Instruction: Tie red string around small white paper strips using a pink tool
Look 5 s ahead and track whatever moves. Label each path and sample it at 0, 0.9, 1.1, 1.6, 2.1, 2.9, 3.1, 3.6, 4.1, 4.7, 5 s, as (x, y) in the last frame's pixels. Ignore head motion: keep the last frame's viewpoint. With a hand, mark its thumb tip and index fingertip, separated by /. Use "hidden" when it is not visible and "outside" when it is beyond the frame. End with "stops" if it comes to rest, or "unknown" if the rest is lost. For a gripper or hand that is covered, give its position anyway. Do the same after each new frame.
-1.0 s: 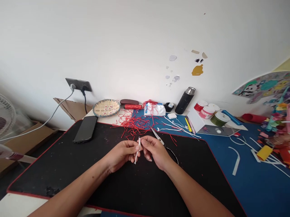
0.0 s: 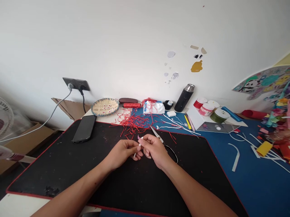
small white paper strip: (139, 147) (138, 142) (139, 141) (136, 141) (134, 143) (135, 143) (136, 143) (135, 146) (138, 144) (135, 145) (136, 145)
left hand: (145, 147)/(143, 153) (142, 142)/(140, 151) (142, 141)/(141, 146) (140, 140)/(137, 141) (141, 145)/(139, 141) (138, 138)/(136, 143) (139, 141)/(136, 143) (141, 144)/(137, 143) (141, 145)/(137, 144) stops

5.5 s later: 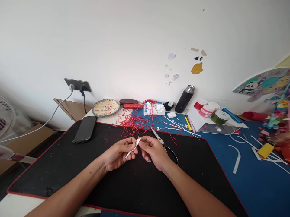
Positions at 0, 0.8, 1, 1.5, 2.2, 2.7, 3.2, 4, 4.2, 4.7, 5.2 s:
small white paper strip: (135, 145) (137, 146) (137, 145) (140, 141) (141, 141) (138, 147) (139, 151) (133, 137) stops
left hand: (138, 145)/(136, 146) (140, 147)/(137, 148) (140, 147)/(137, 148) (141, 146)/(137, 148) (142, 145)/(138, 146) (142, 146)/(137, 146) (143, 149)/(141, 153) (134, 136)/(133, 140) (136, 137)/(134, 142) (136, 138)/(137, 138) (135, 138)/(135, 139)
right hand: (139, 141)/(137, 143) (138, 142)/(138, 145) (139, 141)/(140, 144) (139, 140)/(142, 145) (140, 139)/(142, 144) (140, 139)/(140, 143) (138, 141)/(140, 145) (137, 142)/(136, 147) (137, 142)/(136, 150) (135, 145)/(137, 152) (135, 145)/(137, 152)

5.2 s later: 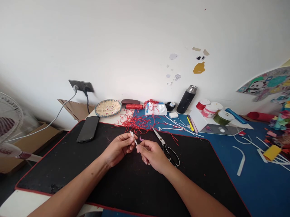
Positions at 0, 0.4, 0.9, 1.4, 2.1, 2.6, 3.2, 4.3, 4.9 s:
small white paper strip: (134, 138) (134, 139) (133, 138) (134, 139) (135, 141) (135, 141) (135, 141) (138, 142) (138, 143)
left hand: (136, 138)/(137, 139) (135, 137)/(135, 137) (133, 134)/(134, 135) (135, 137)/(135, 137) (136, 138)/(135, 142) (136, 138)/(136, 142) (138, 140)/(137, 145) (141, 143)/(139, 144) (141, 144)/(138, 145)
right hand: (137, 145)/(138, 152) (138, 142)/(137, 149) (134, 151)/(134, 150) (136, 149)/(136, 143) (136, 148)/(134, 143) (137, 147)/(135, 146) (138, 146)/(136, 149) (139, 145)/(139, 148) (139, 143)/(140, 148)

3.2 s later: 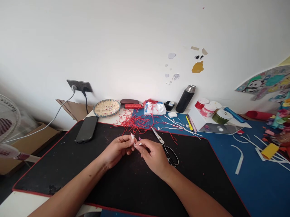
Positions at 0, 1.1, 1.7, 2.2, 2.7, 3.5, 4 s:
small white paper strip: (134, 141) (137, 142) (136, 143) (137, 143) (137, 142) (138, 145) (138, 146)
left hand: (137, 140)/(136, 145) (139, 143)/(137, 144) (139, 144)/(136, 145) (140, 144)/(137, 147) (140, 143)/(138, 146) (142, 147)/(140, 151) (142, 146)/(140, 152)
right hand: (136, 146)/(134, 149) (137, 144)/(138, 148) (138, 143)/(139, 148) (137, 143)/(140, 148) (137, 142)/(141, 148) (139, 140)/(141, 144) (140, 139)/(140, 144)

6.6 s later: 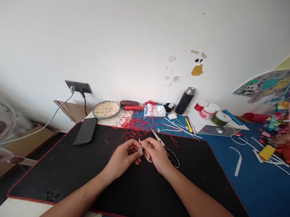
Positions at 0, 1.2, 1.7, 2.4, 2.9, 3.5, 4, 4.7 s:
small white paper strip: (140, 149) (140, 146) (139, 145) (139, 145) (139, 144) (138, 143) (138, 144) (137, 146)
left hand: (146, 152)/(141, 150) (142, 148)/(139, 148) (142, 145)/(138, 146) (141, 144)/(138, 146) (140, 143)/(137, 145) (138, 144)/(135, 145) stops

